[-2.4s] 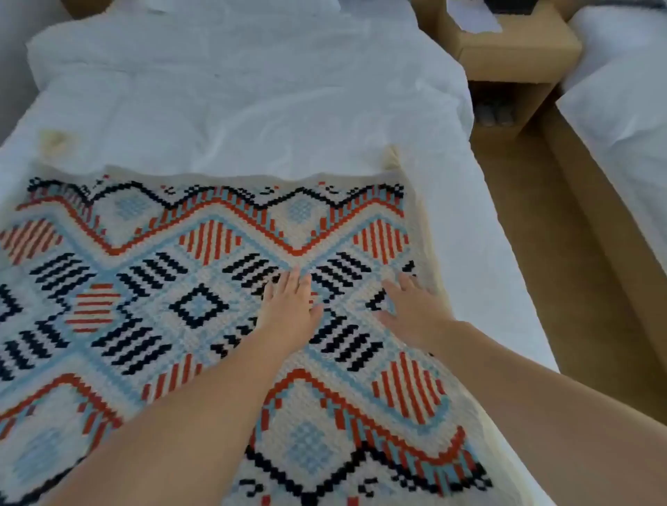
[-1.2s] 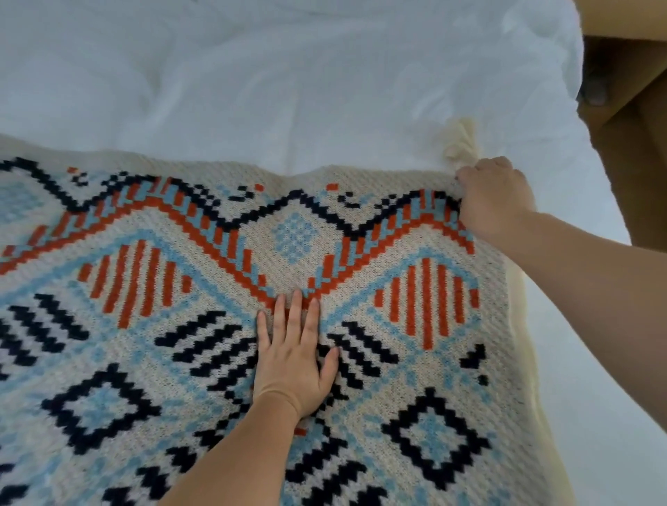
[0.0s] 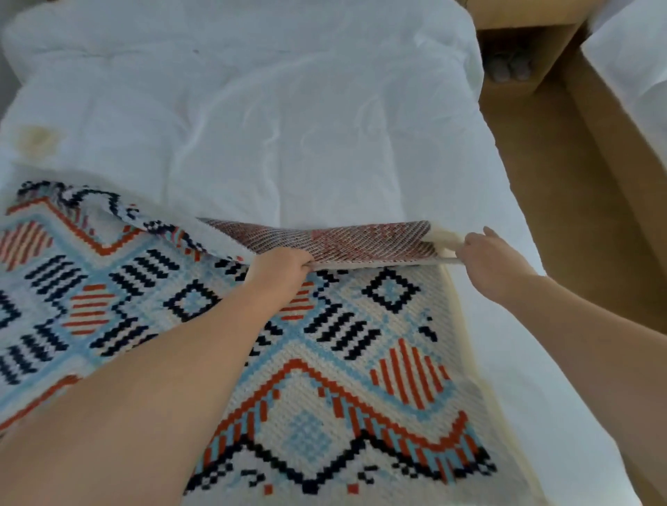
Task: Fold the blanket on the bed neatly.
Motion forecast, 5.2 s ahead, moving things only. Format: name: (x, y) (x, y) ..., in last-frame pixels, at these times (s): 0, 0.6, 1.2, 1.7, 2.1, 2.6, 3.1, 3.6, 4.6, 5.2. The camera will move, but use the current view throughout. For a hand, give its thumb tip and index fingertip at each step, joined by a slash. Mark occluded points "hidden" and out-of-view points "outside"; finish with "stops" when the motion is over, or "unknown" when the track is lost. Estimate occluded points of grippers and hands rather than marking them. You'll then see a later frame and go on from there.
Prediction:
patterned knit blanket with tassels: (203, 308) (188, 403) (237, 434) (227, 439) outside outside outside (53, 421) (46, 405) (58, 410)
left hand: (307, 258)/(311, 267) (319, 408)/(325, 390) outside/(350, 492) outside/(323, 500) outside outside outside outside outside outside
right hand: (479, 254)/(461, 256) (555, 380)/(528, 368) (565, 494)/(546, 487) outside/(518, 499) outside outside outside (14, 329)/(50, 299) outside outside

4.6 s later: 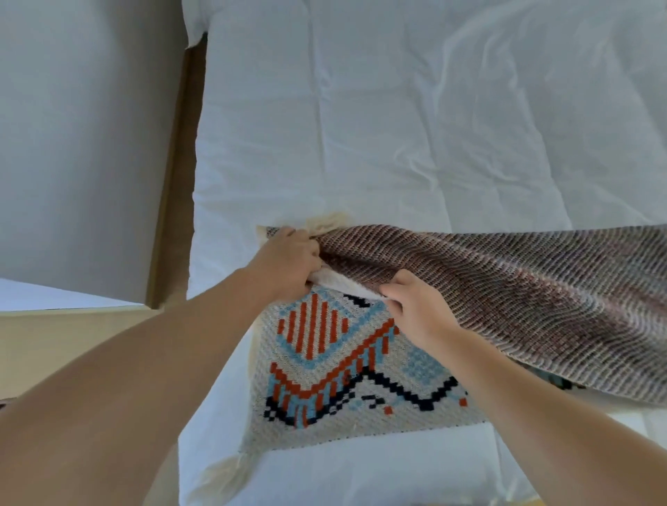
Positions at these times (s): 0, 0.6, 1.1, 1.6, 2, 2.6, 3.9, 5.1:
patterned knit blanket with tassels: (469, 313) (459, 332) (451, 345) (458, 328) (539, 323) (558, 322) outside outside
left hand: (313, 283)/(313, 279) (251, 403)/(264, 394) (264, 444)/(257, 450) (408, 357)/(389, 321) (530, 360)/(501, 320) (555, 267)/(529, 236) outside outside
right hand: (390, 295)/(379, 292) (382, 390)/(362, 383) (354, 436)/(363, 432) (472, 344)/(485, 309) (612, 359)/(629, 328) (569, 263)/(574, 232) outside outside

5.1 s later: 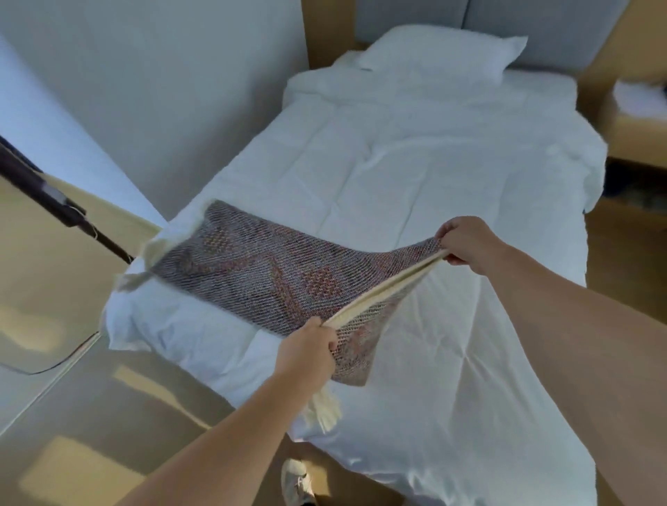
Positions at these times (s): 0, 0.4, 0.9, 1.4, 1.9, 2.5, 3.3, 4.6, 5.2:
patterned knit blanket with tassels: (297, 287) (239, 279) (244, 262) (230, 244) (193, 231) (202, 250) (225, 256) (243, 257) (245, 260)
left hand: (319, 347)/(331, 348) (237, 325)/(254, 314) (176, 277)/(198, 266) (138, 259)/(159, 245) (121, 245)/(146, 235) (146, 261)/(162, 255) (186, 257)/(190, 245) (272, 275)/(275, 257) (292, 314)/(298, 294)
right hand: (446, 240)/(435, 240) (374, 200)/(370, 202) (313, 158)/(317, 163) (260, 146)/(266, 151) (218, 158)/(216, 163) (218, 192)/(219, 196) (213, 216)/(229, 205) (279, 297)/(303, 290) (318, 260)/(335, 257)

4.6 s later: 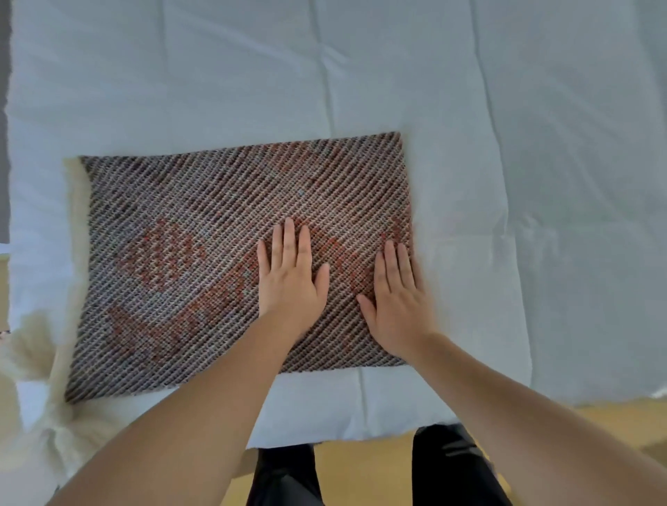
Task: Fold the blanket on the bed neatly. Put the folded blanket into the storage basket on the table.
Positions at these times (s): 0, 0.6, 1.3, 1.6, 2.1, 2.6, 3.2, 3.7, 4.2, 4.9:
patterned knit blanket with tassels: (240, 261) (252, 265) (146, 317) (94, 321) (131, 289) (129, 289) (158, 280) (152, 275) (150, 278) hidden
left hand: (323, 261)/(297, 224) (412, 308)/(392, 266) (325, 330)/(223, 263) (66, 354)/(33, 307) (42, 328)/(53, 310) (59, 331)/(40, 298) (105, 235)/(79, 197) (109, 264)/(84, 230) (82, 263)/(86, 268) unknown
right hand: (361, 290)/(383, 252) (392, 185)/(406, 162) (187, 139)/(198, 126) (38, 148)/(52, 130) (59, 189)/(82, 169) (31, 201)/(52, 179) (176, 199)/(201, 155) (171, 352)/(200, 305) (184, 269)/(219, 250) unknown

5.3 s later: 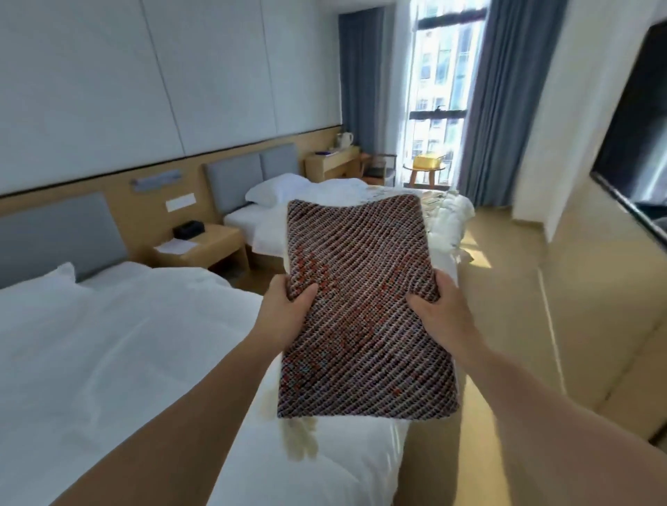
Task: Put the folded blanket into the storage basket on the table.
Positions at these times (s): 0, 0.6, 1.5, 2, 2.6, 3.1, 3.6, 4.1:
patterned knit blanket with tassels: (363, 308) (570, 249) (529, 185) (548, 168) (531, 159) (521, 155) (532, 147) (529, 144)
left hand: (316, 281)/(303, 278) (528, 208)/(509, 206) (501, 164)/(493, 165) (523, 155)/(516, 155) (515, 148)/(510, 147) (507, 146)/(504, 144) (519, 139)/(515, 139) (517, 137)/(513, 137)
right hand: (406, 294)/(412, 275) (629, 231)/(636, 212) (562, 174)/(572, 163) (572, 160)/(576, 151) (548, 151)/(552, 146) (536, 149)/(541, 145) (546, 139)/(547, 138) (540, 137)/(541, 135)

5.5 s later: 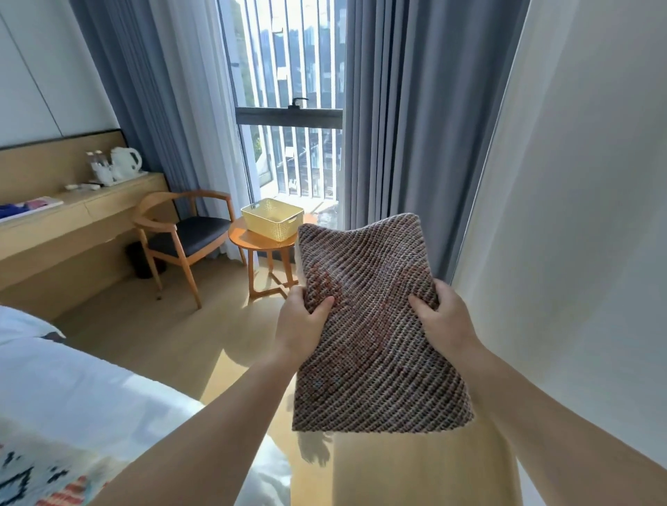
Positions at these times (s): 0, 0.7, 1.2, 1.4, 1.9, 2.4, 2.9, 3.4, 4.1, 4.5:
patterned knit blanket with tassels: (373, 326) (343, 214) (338, 192) (340, 182) (322, 173) (293, 159) (279, 168) (276, 203) (277, 217) (277, 220)
left hand: (331, 295)/(318, 288) (320, 200)/(312, 198) (319, 183)/(312, 180) (322, 174)/(313, 174) (308, 166)/(301, 167) (279, 154)/(273, 154) (266, 167)/(262, 167) (263, 206)/(260, 207) (267, 212)/(258, 212) (267, 217)/(259, 218)
right hand: (408, 293)/(412, 282) (364, 196)/(367, 193) (350, 177)/(351, 175) (350, 168)/(350, 166) (331, 162)/(331, 162) (302, 152)/(302, 151) (286, 162)/(285, 161) (280, 194)/(280, 194) (269, 211)/(265, 208) (272, 214)/(271, 210)

